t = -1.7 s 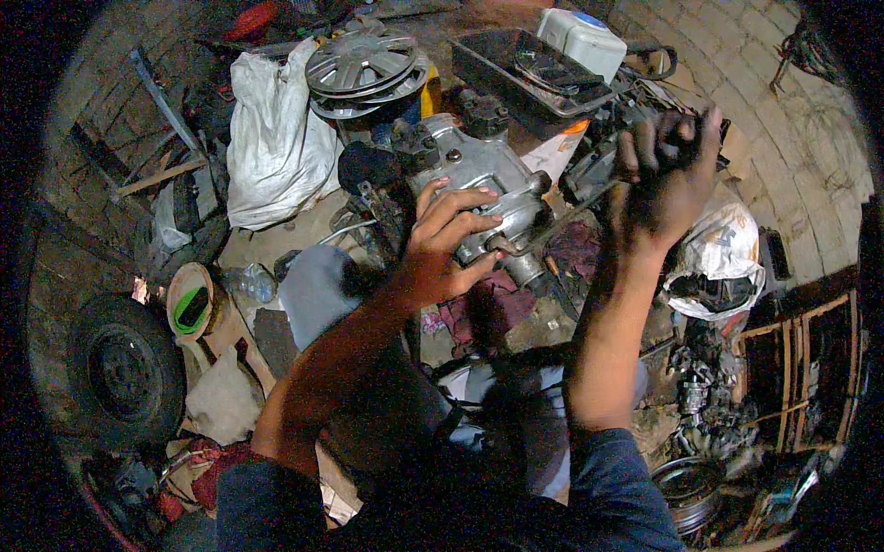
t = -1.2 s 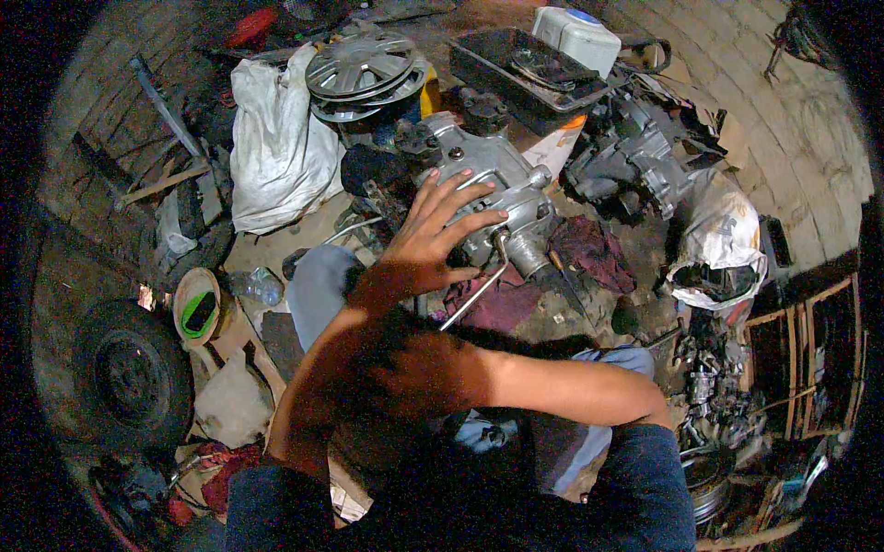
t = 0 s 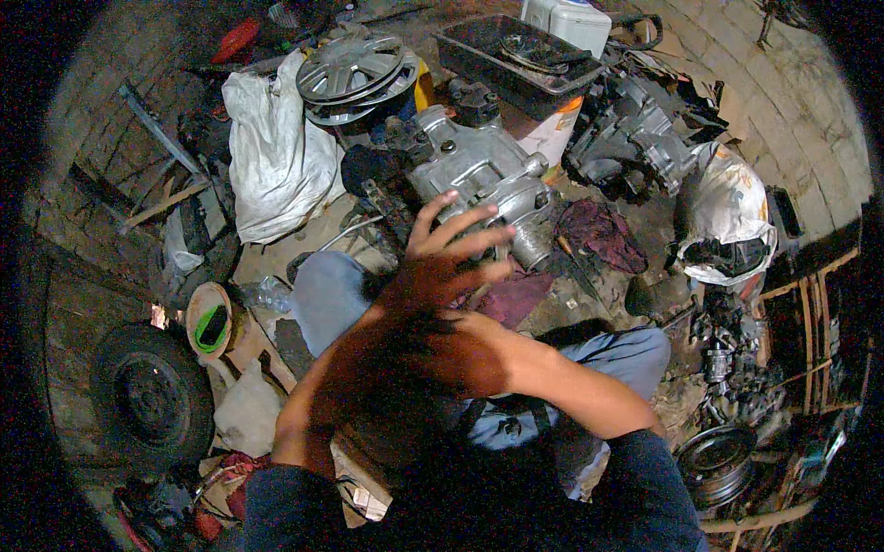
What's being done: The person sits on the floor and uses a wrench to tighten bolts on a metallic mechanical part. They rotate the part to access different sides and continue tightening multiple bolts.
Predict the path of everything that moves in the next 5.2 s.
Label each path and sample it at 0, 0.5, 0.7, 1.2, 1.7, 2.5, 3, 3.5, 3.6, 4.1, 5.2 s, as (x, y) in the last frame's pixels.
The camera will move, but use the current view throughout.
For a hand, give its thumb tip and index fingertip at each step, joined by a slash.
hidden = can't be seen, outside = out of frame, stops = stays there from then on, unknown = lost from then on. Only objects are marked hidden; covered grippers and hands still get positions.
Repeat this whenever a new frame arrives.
offset steel wrench: (501, 310) (526, 313) (535, 305) (505, 312) (492, 324) (428, 296) (430, 302) (427, 301) (425, 303) (432, 313) (432, 314)
left hand: (488, 273)/(507, 264) (507, 275)/(537, 264) (501, 269)/(523, 233) (486, 211)/(501, 179) (467, 367)/(464, 346) (389, 343)/(374, 287) (390, 336)/(384, 325) (402, 352)/(376, 308) (401, 351)/(369, 311) (401, 351)/(388, 334) (410, 351)/(402, 344)
right hand: (427, 372)/(405, 357) (525, 301)/(521, 293) (525, 312)/(520, 300) (504, 300)/(493, 299) (509, 292)/(497, 293) (526, 219)/(549, 190) (531, 224)/(543, 207) (496, 161)/(493, 135) (503, 161)/(502, 141) (497, 254)/(493, 170) (498, 245)/(500, 170)

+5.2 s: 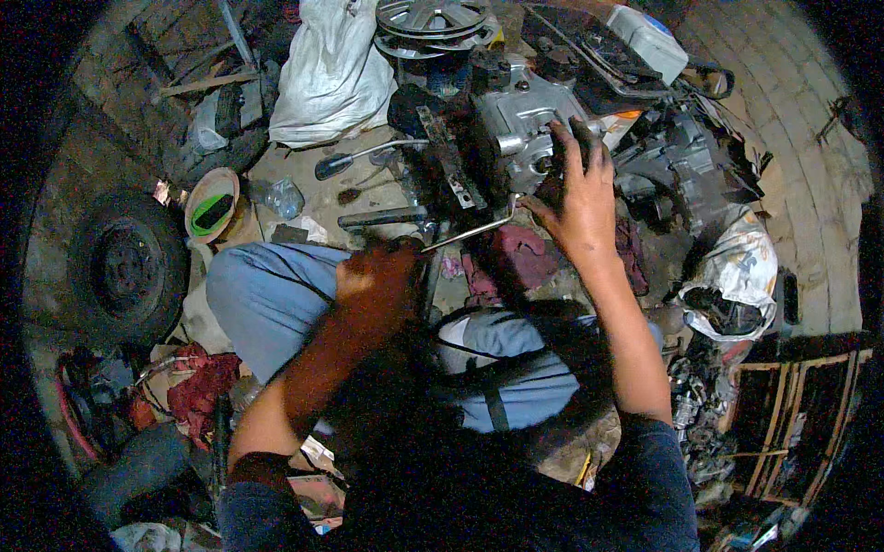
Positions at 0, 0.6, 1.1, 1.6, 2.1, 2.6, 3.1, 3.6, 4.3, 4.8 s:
offset steel wrench: (449, 241) (480, 250) (517, 237) (527, 252) (617, 199) (594, 181) (567, 109) (597, 88) (577, 65) (608, 125)
silver metal gearbox housing: (532, 135) (536, 132) (536, 132) (529, 126) (532, 122) (508, 123) (460, 115) (480, 104) (492, 102) (508, 113)
left hand: (414, 271)/(408, 263) (459, 252)/(449, 247) (564, 92)/(544, 41) (520, 73)/(533, 33) (548, 69)/(513, 20) (539, 53)/(504, 38) (368, 27)/(382, 46) (346, 33)/(390, 51) (359, 88)/(394, 94) (498, 32)/(484, 33)
right hand: (533, 196)/(560, 126) (561, 223)/(573, 220) (502, 245)/(505, 230) (492, 259)/(500, 246) (614, 182)/(594, 187) (579, 157)/(567, 170) (536, 115)/(547, 103) (565, 81)/(574, 84) (550, 75)/(571, 60) (579, 117)/(591, 111)

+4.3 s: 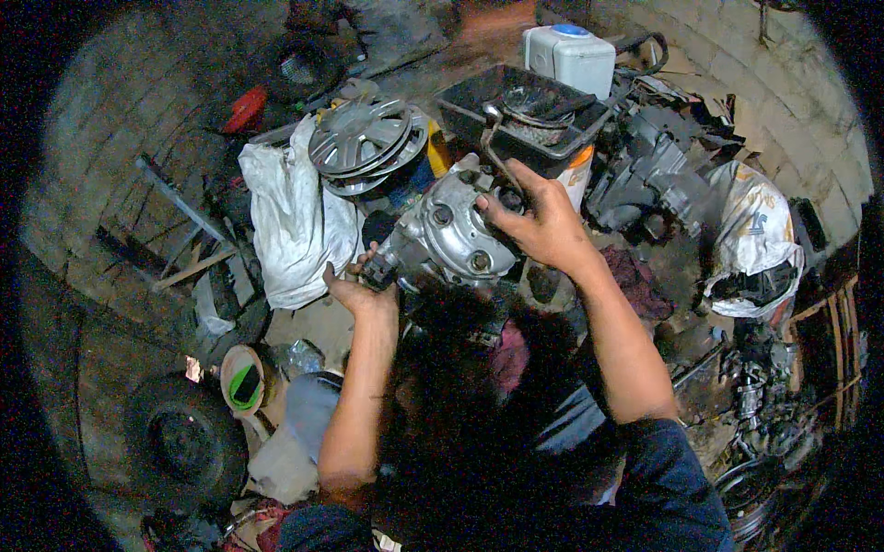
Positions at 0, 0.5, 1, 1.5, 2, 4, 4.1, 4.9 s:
offset steel wrench: (508, 172) (565, 216) (581, 237) (537, 212) (494, 281) (518, 315) (521, 294) (495, 300)
silver metal gearbox housing: (449, 232) (467, 241) (478, 243) (450, 243) (443, 243) (449, 258) (454, 251) (452, 250)
left hand: (325, 265)/(357, 260) (418, 169)/(410, 167) (474, 174)/(458, 191) (421, 182)/(424, 189) (385, 169)/(397, 160) (460, 258)/(461, 218) (456, 259)/(461, 220) (449, 262)/(457, 224)
right hand: (484, 204)/(501, 165) (532, 227)/(544, 208) (562, 230)/(559, 231) (527, 210)/(537, 212) (472, 284)/(505, 235) (519, 322)/(526, 311) (498, 311)/(505, 298) (482, 304)/(495, 297)

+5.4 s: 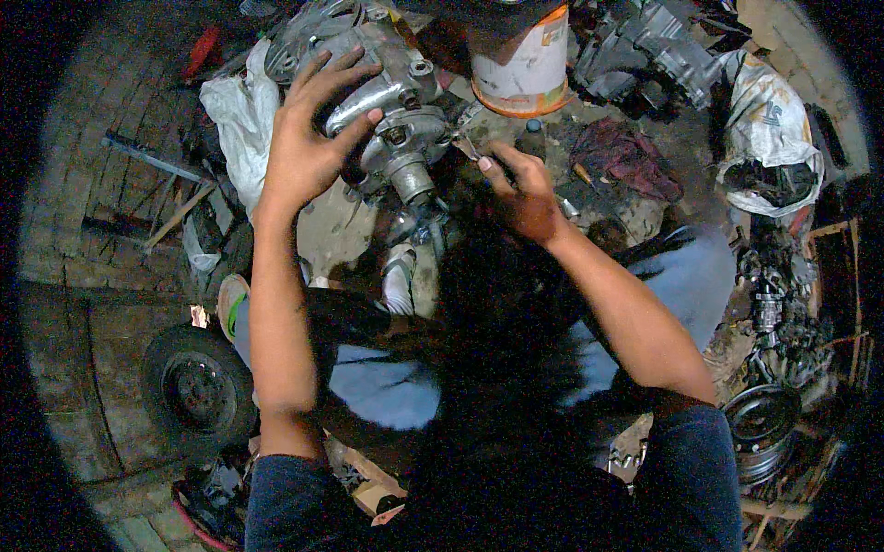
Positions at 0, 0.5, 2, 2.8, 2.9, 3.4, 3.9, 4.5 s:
offset steel wrench: (481, 161) (488, 166) (475, 150) (434, 205) (430, 210) (455, 216) (483, 220) (493, 190)
silver metal gearbox housing: (380, 113) hidden (370, 87) (355, 98) (351, 97) (354, 94) (353, 102) (361, 102)
right hand: (484, 160)/(483, 151) (483, 166)/(484, 149) (483, 155)/(492, 145) (434, 213)/(449, 204) (429, 217)/(442, 203) (473, 242)/(463, 220) (516, 246)/(488, 215) (539, 207)/(511, 186)

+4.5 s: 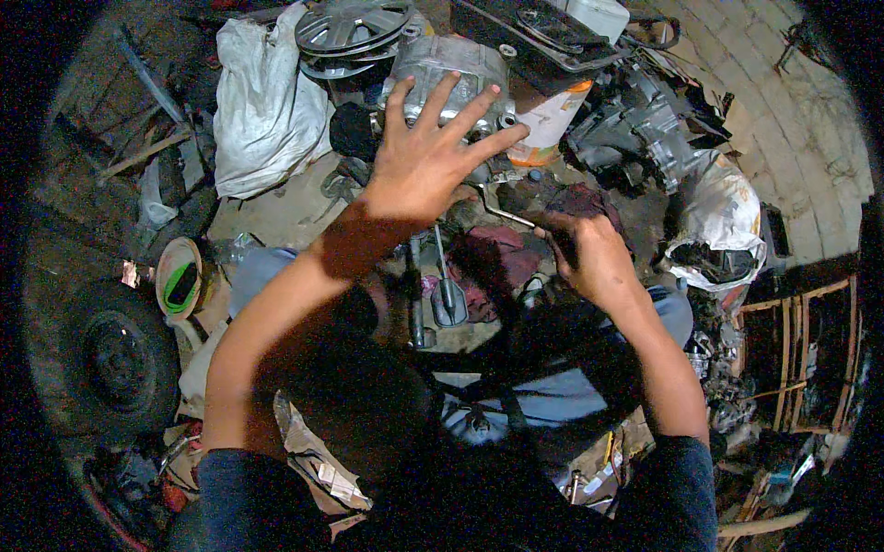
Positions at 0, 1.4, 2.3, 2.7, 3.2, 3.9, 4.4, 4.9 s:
offset steel wrench: (525, 222) (558, 198) (575, 187) (602, 160) (500, 133) (549, 178) (540, 205) (527, 210)
silver metal gearbox housing: (447, 103) (451, 96) (443, 92) (453, 93) (453, 85) (457, 95) stops
left hand: (464, 185)/(523, 129) (489, 183)/(509, 154) (489, 176)/(502, 153) (492, 167)/(507, 146) (449, 153)/(487, 104) (455, 181)/(471, 89) (475, 182)/(472, 94) (473, 176)/(477, 91)
right hand: (561, 246)/(542, 223) (585, 182)/(592, 177) (696, 184)/(664, 134) (734, 135)/(613, 67) (497, 131)/(471, 123) (673, 172)/(633, 156) (614, 217)/(598, 215) (587, 231)/(578, 213)

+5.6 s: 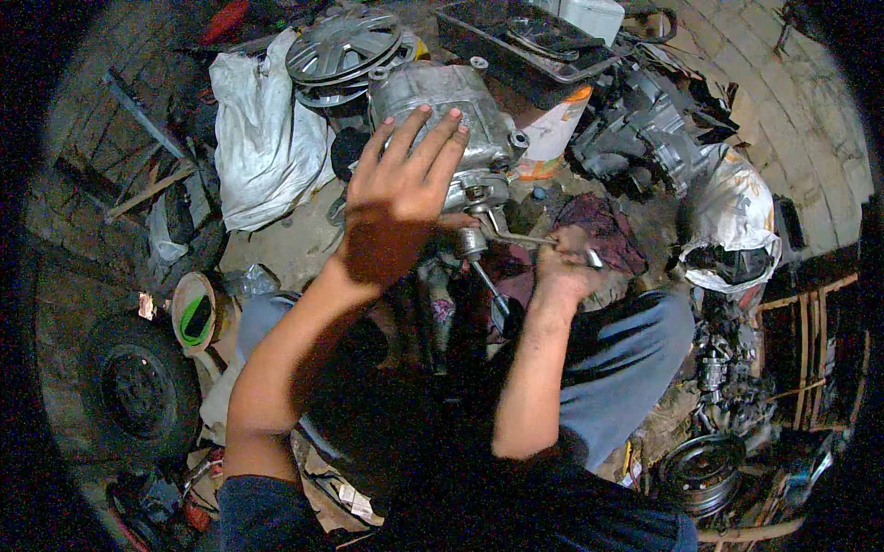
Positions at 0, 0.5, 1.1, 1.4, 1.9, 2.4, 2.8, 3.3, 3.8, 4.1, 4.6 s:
offset steel wrench: (539, 241) (560, 213) (552, 179) (564, 197) (558, 180) (561, 178) (562, 177) (592, 161) (596, 142) (435, 224) (431, 252)
left hand: (465, 215)/(458, 131) (468, 205)/(462, 127) (469, 201)/(460, 130) (471, 201)/(466, 129) (465, 199)/(462, 129) (472, 196)/(471, 131) (476, 188)/(507, 119) (481, 190)/(503, 120) (476, 193)/(496, 126) (463, 188)/(489, 125) (457, 217)/(479, 148)
right hand: (617, 257)/(593, 250) (713, 231)/(662, 200) (726, 147)/(653, 134) (737, 201)/(670, 167) (731, 151)/(659, 127) (731, 145)/(659, 129) (723, 152)/(655, 135) (727, 182)/(676, 111) (738, 124)/(675, 40) (523, 71)/(332, 133) (327, 335)/(324, 312)

